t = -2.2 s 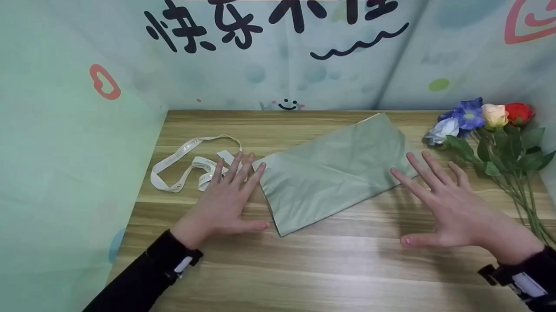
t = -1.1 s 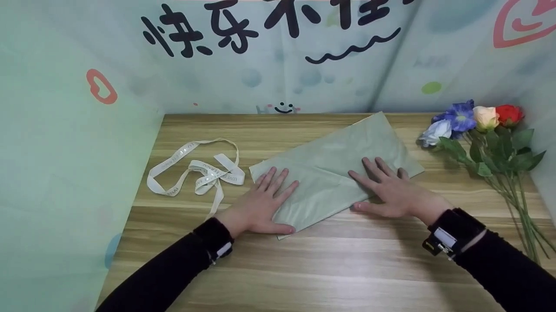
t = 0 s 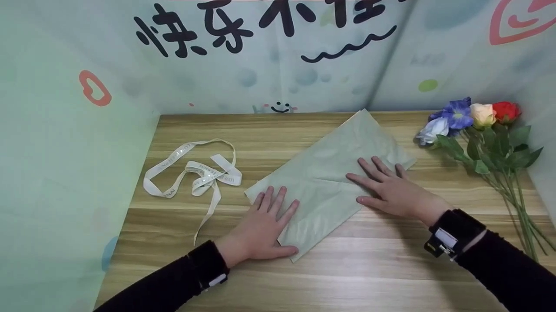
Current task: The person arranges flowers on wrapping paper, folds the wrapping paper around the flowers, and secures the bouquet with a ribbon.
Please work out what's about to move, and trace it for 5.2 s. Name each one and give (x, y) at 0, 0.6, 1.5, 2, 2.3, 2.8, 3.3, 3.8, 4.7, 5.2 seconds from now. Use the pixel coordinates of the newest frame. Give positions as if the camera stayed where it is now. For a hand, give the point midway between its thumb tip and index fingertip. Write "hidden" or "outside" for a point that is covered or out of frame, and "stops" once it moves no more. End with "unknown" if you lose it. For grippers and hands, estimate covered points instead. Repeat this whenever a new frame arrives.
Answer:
green and peach wrapping paper: (328, 184) (332, 191) (332, 198) (333, 198) (332, 199) (329, 200) (323, 200) (322, 210) (328, 207) (331, 206)
left hand: (296, 218) (307, 239) (321, 257) (296, 195) (287, 194) (289, 187) (296, 171) (335, 167) (286, 202) (279, 209)
right hand: (352, 180) (356, 173) (334, 185) (333, 180) (342, 177) (347, 176) (337, 169) (334, 156) (399, 160) (410, 180)

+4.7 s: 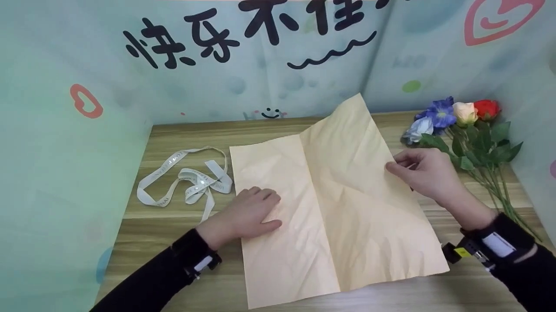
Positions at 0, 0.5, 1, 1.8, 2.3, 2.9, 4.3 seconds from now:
left hand: (279, 206) (272, 212) (272, 209) (271, 212) (277, 221) (288, 237) (272, 199)
right hand: (386, 159) (398, 178) (390, 183) (359, 209) (373, 192) (378, 184) (374, 204)

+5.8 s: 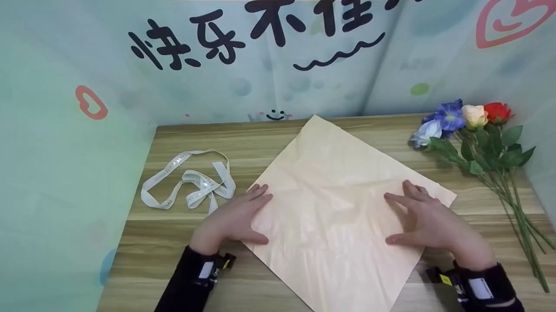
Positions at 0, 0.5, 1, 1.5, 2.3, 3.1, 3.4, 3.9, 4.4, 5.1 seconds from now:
peach rose: (499, 173) (499, 173) (499, 173) (499, 173) (499, 173) (500, 175) (493, 170) (394, 178) (345, 175) (329, 175)
left hand: (268, 211) (273, 206) (270, 212) (271, 207) (259, 182) (265, 180) (269, 176) (286, 178) (331, 200) (329, 193)

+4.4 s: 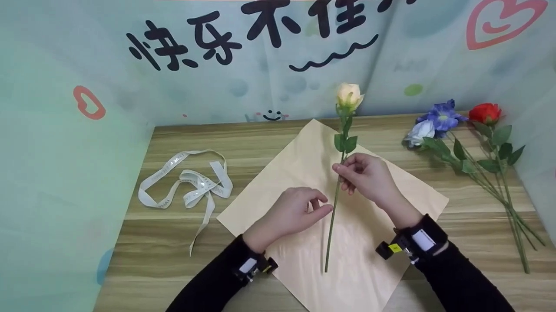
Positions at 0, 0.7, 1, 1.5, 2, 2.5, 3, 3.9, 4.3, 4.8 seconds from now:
green and peach wrapping paper: (332, 214) (334, 216) (335, 221) (332, 225) stops
peach rose: (340, 173) (324, 174) (323, 172) (319, 174) stops
pale blue rose: (467, 171) (467, 171) (467, 171) (467, 171) (467, 171) (467, 171) (467, 171) (461, 148) (368, 158) (320, 160)
left hand: (326, 199) (324, 192) (323, 188) (321, 187) (319, 183) (315, 182) (289, 178) (293, 177) (334, 181) (326, 185)
right hand: (336, 163) (340, 186) (342, 192) (340, 193) (340, 197) (365, 180) (477, 167) (463, 153) (366, 167) (329, 164)

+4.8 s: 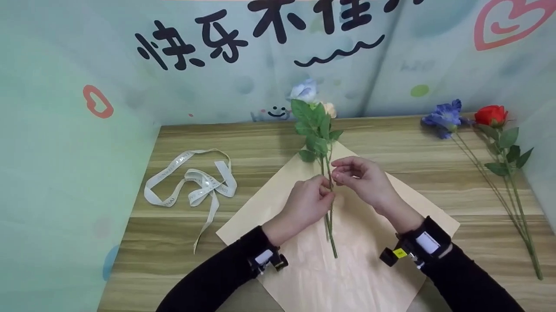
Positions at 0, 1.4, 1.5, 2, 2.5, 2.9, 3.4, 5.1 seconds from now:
purple-blue iris: (477, 161) (477, 161) (477, 161) (472, 160) (456, 145) (384, 151) (354, 153) (329, 162)
left hand: (331, 185) (322, 192) (321, 192) (314, 189) (312, 182) (347, 195) (345, 194) (322, 190)
right hand: (334, 164) (504, 168) (503, 168) (488, 174) (452, 162) (376, 167) (348, 162) unknown

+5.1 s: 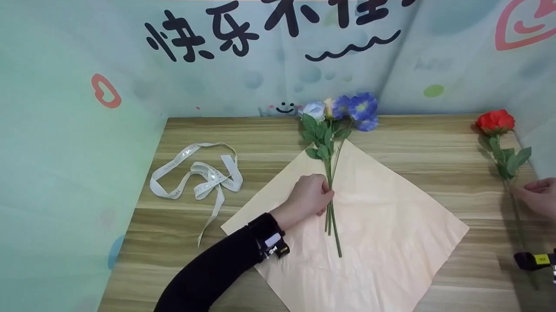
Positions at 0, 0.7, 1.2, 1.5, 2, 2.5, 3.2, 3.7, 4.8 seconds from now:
red rose: (510, 189) (507, 184) (506, 181) (490, 156) (398, 150) (352, 156) (341, 161) stops
left hand: (328, 188) (331, 192) (337, 191) (336, 185) (365, 191) (354, 189) (335, 187) (334, 189) (325, 185)

